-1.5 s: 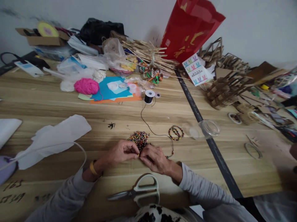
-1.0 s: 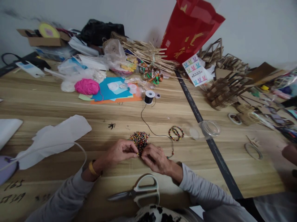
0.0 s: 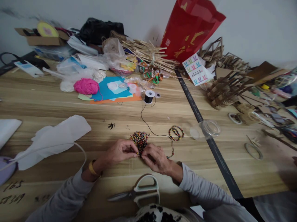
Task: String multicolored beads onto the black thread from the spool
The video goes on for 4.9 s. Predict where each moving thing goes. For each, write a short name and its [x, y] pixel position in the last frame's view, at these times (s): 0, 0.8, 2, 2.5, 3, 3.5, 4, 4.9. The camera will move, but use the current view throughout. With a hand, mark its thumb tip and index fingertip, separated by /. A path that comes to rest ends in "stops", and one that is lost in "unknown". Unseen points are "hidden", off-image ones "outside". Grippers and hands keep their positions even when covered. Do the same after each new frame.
black thread strung with multicolored beads: [173, 152] [172, 151] [173, 152] [174, 152] [174, 152] [176, 153] [177, 156] [175, 154]
right hand: [144, 157]/[143, 158] [144, 156]/[144, 158] [144, 156]/[144, 157] [144, 156]/[144, 158] [143, 158]/[143, 158] [145, 157]/[146, 157] [144, 164]/[143, 156] [143, 160]/[142, 159]

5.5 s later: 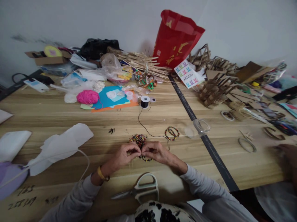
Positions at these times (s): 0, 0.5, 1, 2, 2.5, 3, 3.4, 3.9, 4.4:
black thread strung with multicolored beads: [148, 160] [151, 164] [154, 161] [152, 161] [150, 162] [150, 162] [167, 149] stops
right hand: [142, 155]/[142, 156] [144, 154]/[144, 155] [148, 148]/[148, 150] [146, 150]/[148, 153] [145, 153]/[146, 155] stops

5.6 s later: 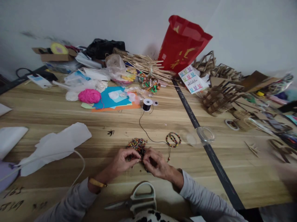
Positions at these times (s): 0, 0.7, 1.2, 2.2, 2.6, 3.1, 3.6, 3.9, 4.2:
black thread strung with multicolored beads: [169, 158] [169, 158] [169, 158] [169, 158] [169, 158] [169, 158] [148, 172] stops
right hand: [145, 162]/[145, 164] [145, 162]/[146, 164] [145, 162]/[145, 164] [145, 162]/[146, 164] [145, 162]/[146, 164] [145, 162]/[146, 164] [143, 163]/[144, 163] [141, 166]/[143, 163] [147, 166]/[152, 167]

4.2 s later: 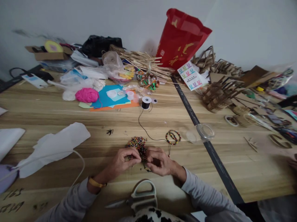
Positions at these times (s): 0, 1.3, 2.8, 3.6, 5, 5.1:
black thread strung with multicolored beads: [148, 170] [151, 170] [156, 168] [152, 167] [145, 170] [145, 170]
left hand: [140, 160]/[140, 162] [142, 160]/[141, 162] [133, 174]/[134, 178] [136, 164]/[136, 165] [136, 161]/[136, 161] [136, 161]/[137, 161]
right hand: [147, 164]/[151, 165] [144, 163]/[143, 163] [152, 164]/[149, 160] [146, 158]/[147, 158] [142, 162]/[143, 165] [142, 162]/[142, 165]

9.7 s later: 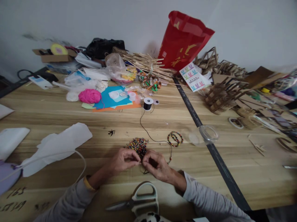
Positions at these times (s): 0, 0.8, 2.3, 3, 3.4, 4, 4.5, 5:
black thread strung with multicolored beads: [147, 173] [147, 173] [157, 169] [158, 167] [157, 168] [149, 172] [148, 173] [147, 173]
left hand: [139, 165]/[139, 163] [139, 165]/[139, 164] [138, 167]/[135, 168] [138, 164]/[135, 165] [137, 163]/[136, 164] [137, 161]/[136, 162] [136, 159]/[135, 160] [138, 163]/[139, 161]
right hand: [144, 163]/[144, 166] [143, 163]/[144, 166] [159, 145]/[160, 146] [157, 147]/[157, 150] [153, 152]/[147, 150] [144, 164]/[143, 162] [141, 164]/[142, 168] [140, 166]/[143, 170]

